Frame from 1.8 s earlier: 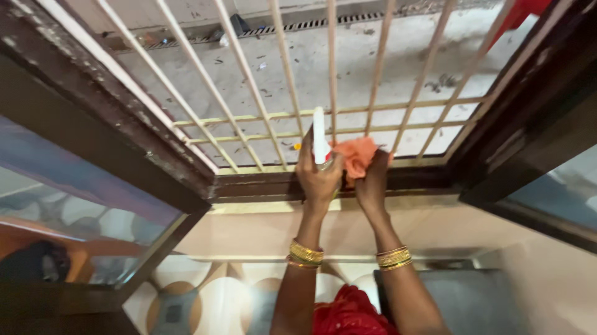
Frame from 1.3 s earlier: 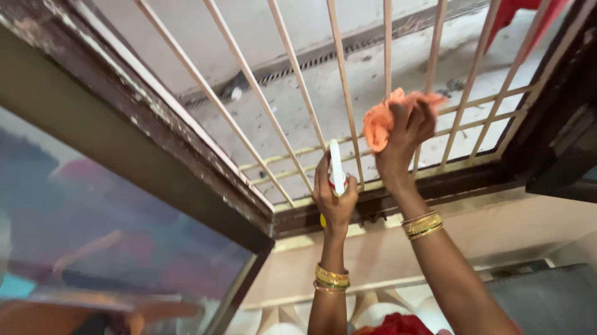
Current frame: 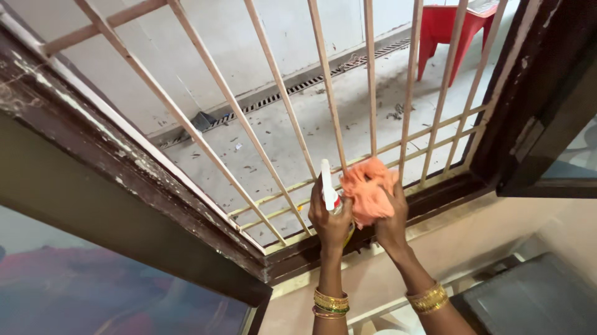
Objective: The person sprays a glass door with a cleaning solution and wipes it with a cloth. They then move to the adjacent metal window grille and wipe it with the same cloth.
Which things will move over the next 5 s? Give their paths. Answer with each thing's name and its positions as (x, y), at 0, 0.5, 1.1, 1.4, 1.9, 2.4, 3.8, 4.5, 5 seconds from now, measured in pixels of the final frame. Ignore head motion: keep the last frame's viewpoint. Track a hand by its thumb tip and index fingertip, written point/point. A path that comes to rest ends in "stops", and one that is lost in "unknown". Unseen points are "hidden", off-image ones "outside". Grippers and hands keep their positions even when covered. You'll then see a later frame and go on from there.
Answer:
yellow spray bottle with white and red trigger head: (332, 204) (335, 207) (321, 217) (316, 215) (306, 217) (304, 217) (296, 219) (296, 216) (300, 215)
orange cloth: (368, 189) (355, 176) (353, 215) (354, 217) (332, 176) (341, 217) (328, 195) (334, 221) (327, 168)
left hand: (346, 194)/(320, 175) (349, 202)/(330, 176) (330, 206)/(309, 185) (332, 204)/(307, 186) (317, 203)/(292, 192) (316, 210)/(292, 190) (308, 209)/(282, 192) (308, 208)/(282, 189) (312, 206)/(288, 187)
right hand: (376, 197)/(372, 181) (345, 182)/(363, 161) (352, 222)/(360, 203) (359, 213)/(360, 193) (337, 179)/(343, 158) (335, 228)/(345, 215) (322, 205)/(338, 192) (338, 227)/(345, 220) (329, 180)/(340, 154)

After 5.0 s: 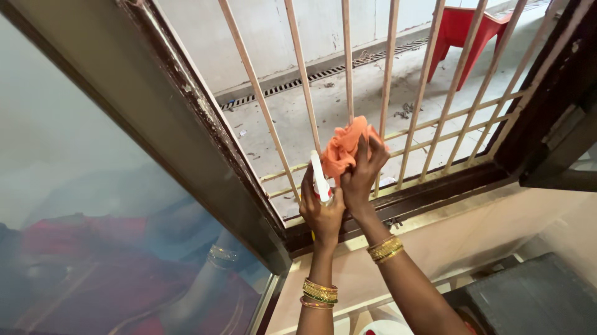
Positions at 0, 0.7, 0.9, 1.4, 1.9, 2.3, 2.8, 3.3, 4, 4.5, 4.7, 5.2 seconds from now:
yellow spray bottle with white and red trigger head: (322, 193) (325, 202) (323, 209) (308, 212) (309, 204) (310, 210) (308, 206) (306, 210) (306, 210) (306, 206) (307, 209) (301, 229)
orange cloth: (348, 149) (353, 201) (353, 206) (318, 162) (338, 202) (324, 169) (331, 180) (331, 201) (333, 203) (325, 170) (328, 180) (324, 198)
left hand: (333, 185)/(312, 165) (331, 192)/(312, 173) (329, 198)/(309, 179) (316, 201)/(293, 185) (319, 195)/(296, 176) (321, 198)/(296, 182) (319, 198)/(297, 177) (314, 198)/(293, 181) (313, 197)/(291, 182) (315, 194)/(292, 181) (315, 197)/(293, 182) (308, 207)/(287, 203)
right hand: (349, 162)/(363, 135) (358, 212)/(360, 196) (360, 216)/(360, 206) (325, 166)/(333, 142) (338, 214)/(341, 198) (335, 178)/(339, 157) (335, 191)/(338, 174) (341, 204)/(343, 188) (342, 200)/(344, 186) (336, 175)/(337, 150) (336, 192)/(339, 172) (337, 209)/(332, 183)

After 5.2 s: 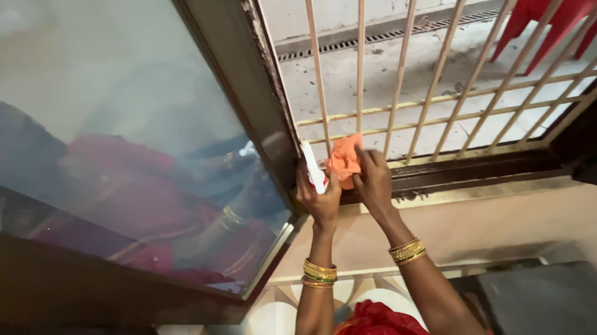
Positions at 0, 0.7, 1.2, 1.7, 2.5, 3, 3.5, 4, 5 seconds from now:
yellow spray bottle with white and red trigger head: (317, 182) (316, 175) (316, 173) (323, 167) (333, 154) (332, 155) (326, 153) (327, 155) (327, 164)
orange cloth: (344, 159) (332, 140) (342, 164) (354, 115) (362, 165) (358, 118) (353, 138) (354, 163) (358, 174)
left hand: (327, 164)/(307, 155) (328, 163)/(305, 147) (332, 159)/(307, 144) (333, 159)/(310, 136) (344, 153)/(321, 126) (342, 151)/(320, 128) (338, 146)/(314, 126) (336, 150)/(312, 127) (336, 157)/(316, 135)
right hand: (356, 172)/(356, 145) (331, 149)/(334, 134) (336, 180)/(334, 169) (368, 128)/(372, 103) (355, 179)/(363, 168) (368, 133)/(375, 108) (340, 147)/(363, 135) (359, 175)/(363, 164) (360, 179)/(362, 166)

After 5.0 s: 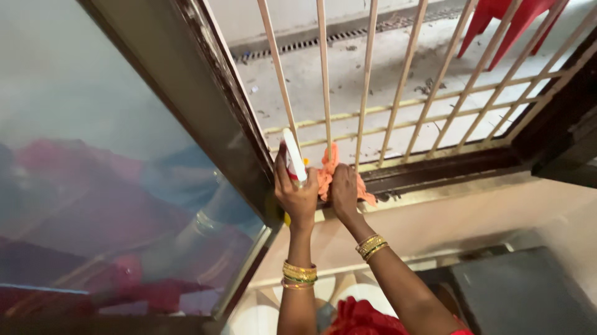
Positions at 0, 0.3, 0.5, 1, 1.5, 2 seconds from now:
yellow spray bottle with white and red trigger head: (296, 174) (322, 179) (320, 179) (334, 173) (326, 165) (320, 160)
orange cloth: (331, 176) (347, 175) (362, 181) (353, 152) (353, 158) (351, 157)
left hand: (305, 166)/(281, 145) (331, 171)/(311, 146) (330, 170)/(313, 146) (342, 163)/(328, 143) (332, 151)/(319, 135) (331, 152)/(316, 142)
right hand: (334, 180)/(335, 168) (347, 194)/(342, 180) (370, 192)/(368, 177) (361, 160)/(364, 148) (358, 167)/(360, 150) (362, 165)/(357, 155)

